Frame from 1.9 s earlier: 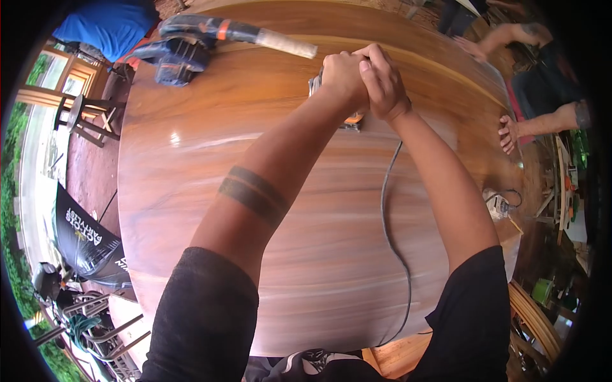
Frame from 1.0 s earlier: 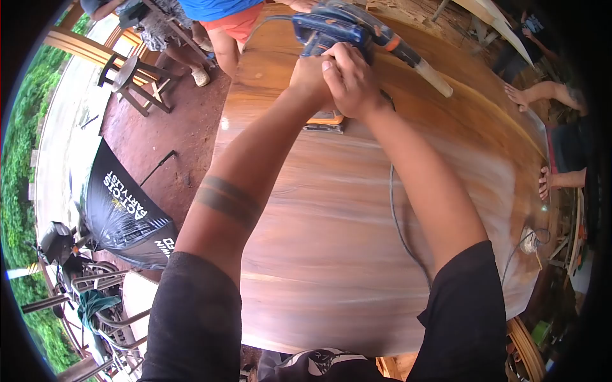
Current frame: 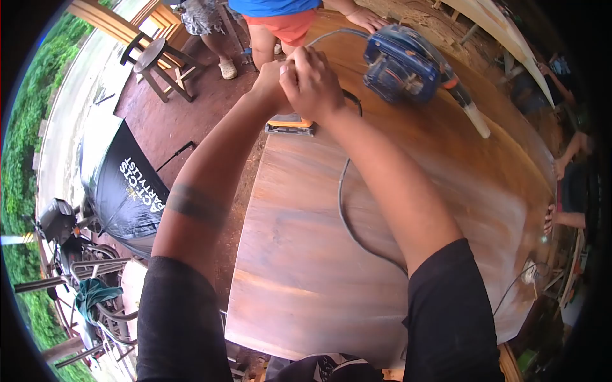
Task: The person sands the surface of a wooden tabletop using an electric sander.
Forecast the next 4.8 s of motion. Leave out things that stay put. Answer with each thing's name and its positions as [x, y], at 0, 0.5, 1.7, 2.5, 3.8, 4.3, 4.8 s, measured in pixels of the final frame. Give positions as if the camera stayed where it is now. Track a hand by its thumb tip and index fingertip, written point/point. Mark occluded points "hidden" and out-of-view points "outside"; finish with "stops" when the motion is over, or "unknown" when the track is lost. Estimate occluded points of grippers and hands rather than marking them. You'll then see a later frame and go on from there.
orange and black corded electric sander: [291, 117] [373, 165] [526, 226] [528, 249] [439, 206] [312, 177] [274, 210]
left hand: [303, 95]/[306, 78] [376, 146]/[378, 128] [531, 217]/[533, 207] [531, 241]/[534, 232] [449, 184]/[451, 166] [320, 150]/[319, 132] [280, 186]/[277, 166]
right hand: [283, 69]/[292, 62] [378, 124]/[385, 114] [545, 211]/[544, 207] [547, 238]/[546, 234] [457, 176]/[460, 166] [299, 136]/[310, 120] [251, 184]/[261, 163]

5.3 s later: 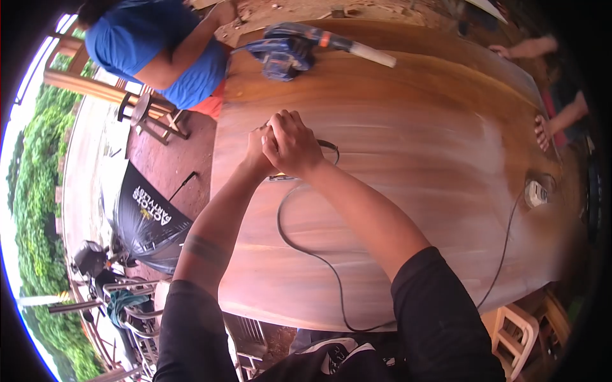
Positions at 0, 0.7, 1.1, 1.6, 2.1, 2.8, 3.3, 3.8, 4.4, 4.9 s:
orange and black corded electric sander: [285, 165] [447, 167] [487, 172] [510, 183] [501, 199] [397, 178] [290, 177] [220, 181] [201, 222] [218, 218]
left hand: [293, 152]/[290, 136] [453, 153]/[454, 138] [493, 158]/[494, 146] [515, 174]/[518, 164] [506, 187]/[510, 173] [407, 159]/[404, 146] [299, 157]/[295, 140] [225, 163]/[221, 149] [207, 207]/[201, 194] [224, 203]/[219, 192]
right hand: [267, 140]/[274, 128] [457, 136]/[459, 130] [501, 145]/[503, 140] [525, 159]/[525, 155] [515, 175]/[515, 168] [398, 144]/[402, 137] [269, 146]/[275, 137] [194, 157]/[200, 150] [177, 207]/[181, 195] [194, 202]/[199, 188]

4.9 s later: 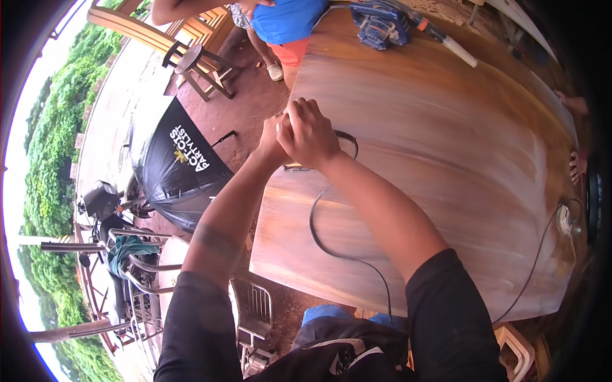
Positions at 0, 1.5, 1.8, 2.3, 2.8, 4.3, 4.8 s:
orange and black corded electric sander: [300, 156] [541, 209] [550, 221] [544, 234] [501, 209] [257, 194] [309, 209]
left hand: [308, 142]/[305, 128] [544, 200]/[547, 187] [553, 211]/[555, 202] [548, 226]/[550, 214] [505, 194]/[505, 182] [265, 177]/[260, 164] [316, 192]/[311, 176]
right hand: [280, 128]/[289, 115] [556, 189]/[556, 185] [565, 203]/[566, 200] [559, 216]/[560, 211] [515, 182]/[517, 175] [234, 170]/[241, 157] [291, 185]/[299, 172]

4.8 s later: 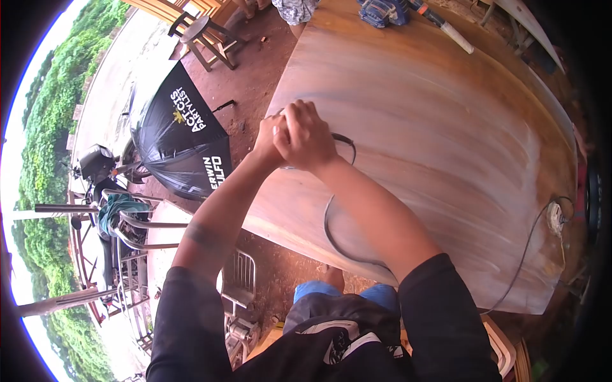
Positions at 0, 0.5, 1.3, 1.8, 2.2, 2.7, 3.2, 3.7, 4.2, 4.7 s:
orange and black corded electric sander: [295, 156] [422, 165] [525, 227] [515, 224] [468, 200] [354, 173] [262, 174] [234, 171] [231, 185] [266, 199]
left hand: [304, 142]/[300, 127] [431, 154]/[433, 141] [526, 218]/[529, 207] [525, 241]/[527, 230] [493, 218]/[491, 202] [393, 184]/[389, 166] [278, 167]/[274, 151] [246, 156]/[241, 146] [242, 173]/[238, 160] [280, 186]/[275, 170]
right hand: [279, 128]/[288, 117] [423, 135]/[430, 127] [541, 212]/[543, 207] [541, 235]/[540, 223] [501, 209]/[501, 191] [375, 172]/[379, 154] [243, 158]/[249, 143] [214, 150]/[220, 136] [209, 168]/[215, 153] [245, 180]/[253, 165]

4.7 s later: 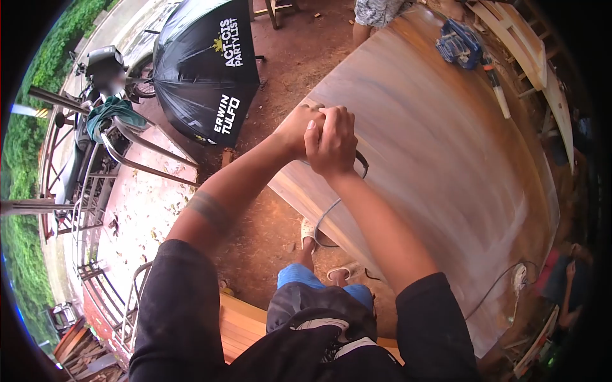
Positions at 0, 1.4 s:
orange and black corded electric sander: [315, 152] [484, 292]
left hand: [330, 146]/[332, 130] [484, 289]/[491, 280]
right hand: [310, 123]/[323, 114] [498, 285]/[503, 279]

